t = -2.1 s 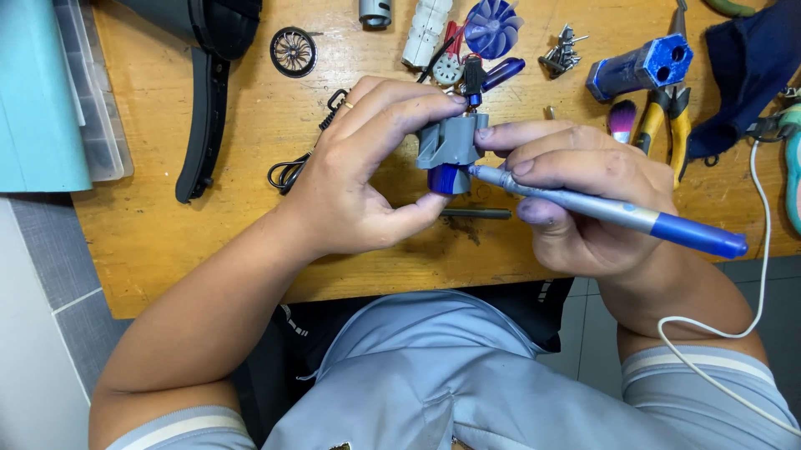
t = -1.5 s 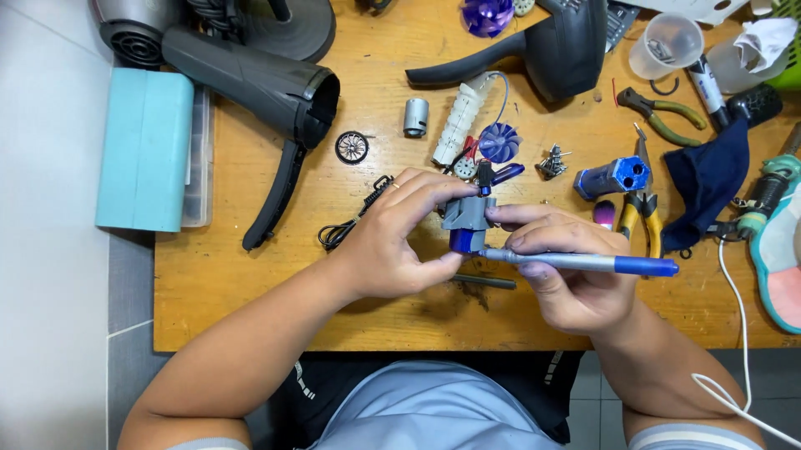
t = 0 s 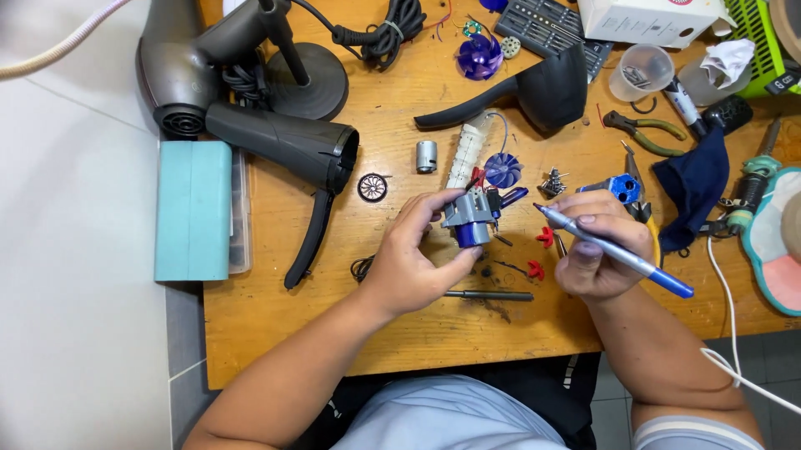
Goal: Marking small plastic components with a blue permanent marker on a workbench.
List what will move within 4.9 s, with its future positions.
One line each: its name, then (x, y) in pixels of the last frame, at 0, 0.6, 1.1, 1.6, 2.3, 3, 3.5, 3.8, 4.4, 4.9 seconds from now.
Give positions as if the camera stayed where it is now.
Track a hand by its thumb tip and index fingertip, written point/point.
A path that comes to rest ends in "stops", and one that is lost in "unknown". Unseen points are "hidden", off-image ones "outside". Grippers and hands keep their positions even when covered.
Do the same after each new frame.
grey and blue plastic motor housing: (471, 217) (465, 215) (474, 231) (477, 235) stops
blue and silver permanent marker: (616, 251) (595, 268) (581, 263) (577, 272) (579, 266) (571, 270) (575, 269) (576, 267) (582, 265) (583, 271)
left hand: (476, 251)/(461, 193) (472, 244)/(459, 189) (471, 257)/(473, 207) (476, 258)/(478, 210) (477, 260)/(479, 210) stops
right hand: (587, 242)/(585, 224) (556, 261)/(561, 242) (541, 262)/(538, 247) (533, 274)/(527, 260) (535, 269)/(529, 256) (528, 271)/(522, 262) (530, 274)/(524, 264) (533, 275)/(526, 265) (538, 267)/(533, 252) (533, 277)/(527, 262)

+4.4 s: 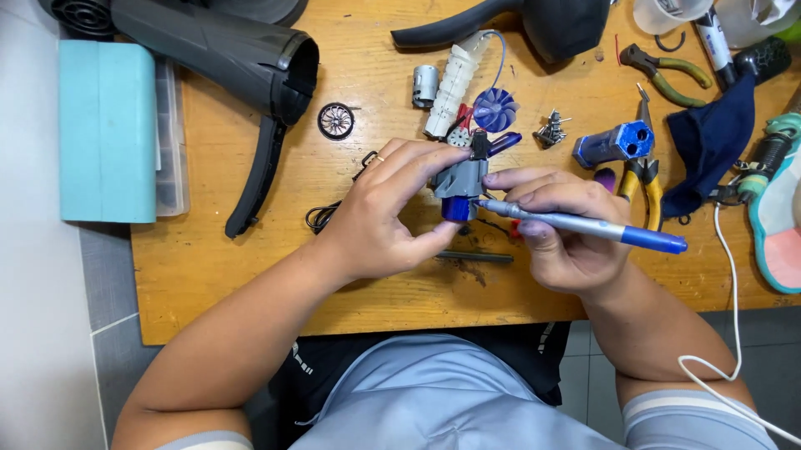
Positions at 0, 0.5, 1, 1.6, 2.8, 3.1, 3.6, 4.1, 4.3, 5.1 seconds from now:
blue and silver permanent marker: (582, 225) (583, 232) (584, 235) (572, 242) (574, 241) (597, 231) (590, 230) (590, 245) (578, 247) (574, 244)
left hand: (458, 214)/(466, 155) (458, 216)/(466, 157) (457, 214)/(466, 159) (456, 211)/(462, 156) (456, 214)/(463, 158) (452, 215)/(460, 154) (455, 232)/(463, 165) (454, 227)/(467, 164) (453, 224)/(467, 163) (455, 216)/(466, 160)
right hand: (528, 225)/(524, 207) (522, 236)/(515, 219) (523, 236)/(515, 216) (515, 245)/(509, 229) (517, 235)/(512, 214) (538, 238)/(528, 214) (536, 233)/(530, 210) (532, 246)/(526, 220) (524, 246)/(517, 222) (516, 243)/(508, 220)

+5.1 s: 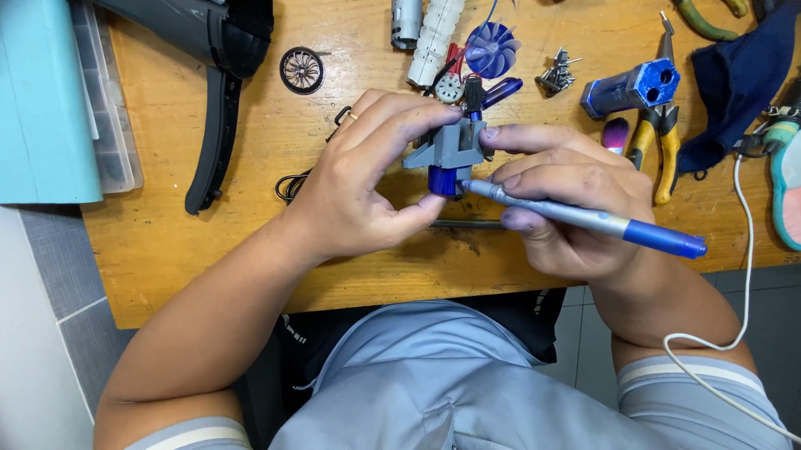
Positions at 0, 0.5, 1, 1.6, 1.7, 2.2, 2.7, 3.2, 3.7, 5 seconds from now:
blue and silver permanent marker: (582, 216) (590, 212) (599, 211) (600, 213) (592, 217) (603, 204) (584, 213) (582, 218) (595, 214) (578, 225)
right hand: (513, 216)/(504, 187) (523, 212)/(516, 182) (527, 213)/(517, 185) (528, 214)/(516, 189) (521, 214)/(514, 181) (527, 206)/(521, 180) (515, 218)/(507, 194) (515, 215)/(511, 183) (524, 214)/(517, 186) (507, 218)/(507, 189)

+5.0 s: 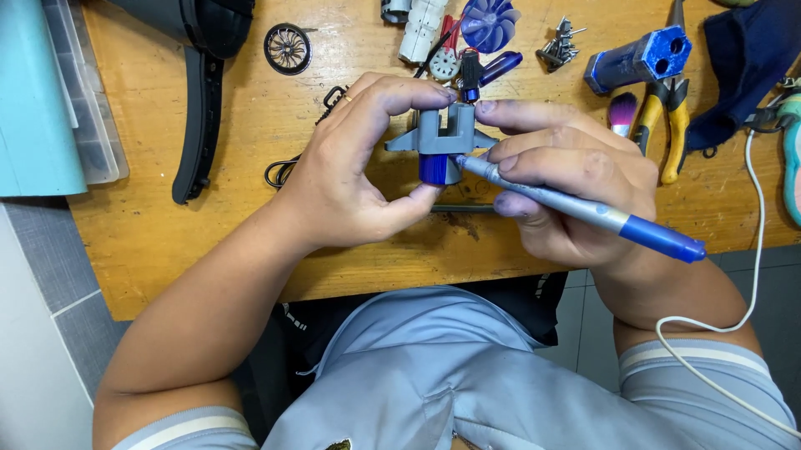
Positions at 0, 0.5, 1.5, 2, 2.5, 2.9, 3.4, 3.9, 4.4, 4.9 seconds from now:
right hand: (504, 202)/(504, 171) (504, 210)/(500, 176) (507, 201)/(506, 169) (519, 201)/(514, 168) (500, 212)/(496, 183) (510, 204)/(504, 171) (503, 217)/(496, 188) (499, 206)/(498, 181) (515, 204)/(509, 174) (498, 211)/(499, 181)

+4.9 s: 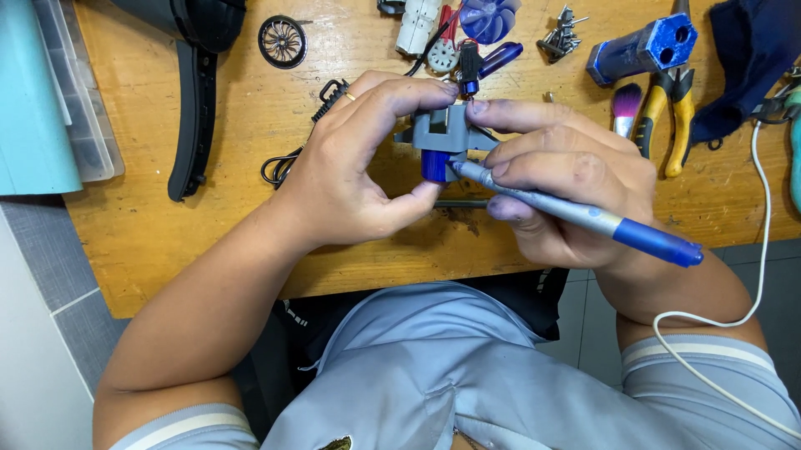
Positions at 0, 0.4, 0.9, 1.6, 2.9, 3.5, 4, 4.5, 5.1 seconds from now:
grey and blue plastic motor housing: (442, 141) (443, 140) (442, 141) (444, 140) (434, 112) (440, 126) stops
blue and silver permanent marker: (577, 210) (609, 200) (586, 213) (602, 194) (677, 183) (592, 194) (579, 198) (589, 188) (586, 180)
left hand: (433, 172)/(447, 99) (434, 174)/(445, 98) (435, 173)/(446, 101) (437, 177)/(451, 98) (433, 167)/(422, 72) (442, 165)/(438, 76) stops
right hand: (498, 205)/(498, 175) (524, 201)/(519, 168) (507, 199)/(509, 170) (528, 197)/(516, 169) (609, 180)/(600, 146) (522, 191)/(519, 157) (505, 186)/(503, 156) (516, 185)/(508, 154) (515, 181)/(507, 151)

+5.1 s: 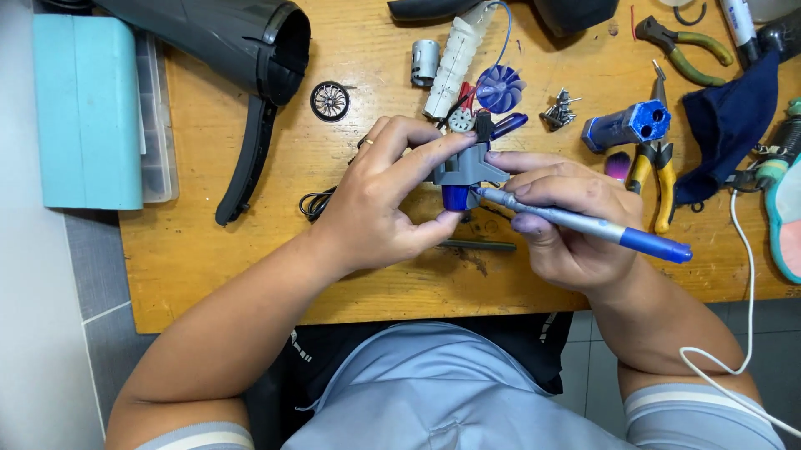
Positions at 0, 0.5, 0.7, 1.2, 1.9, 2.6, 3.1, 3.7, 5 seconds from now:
blue and silver permanent marker: (583, 224) (593, 223) (583, 231) (585, 225) (592, 219) (579, 206) (589, 211) (565, 239) (582, 229)
right hand: (525, 221)/(518, 198) (531, 221)/(522, 203) (522, 226)/(514, 202) (527, 230)/(517, 213) (534, 212)/(530, 191) (525, 203)/(521, 188) (531, 204)/(527, 188) (500, 232)/(498, 208) (522, 226)/(512, 207)

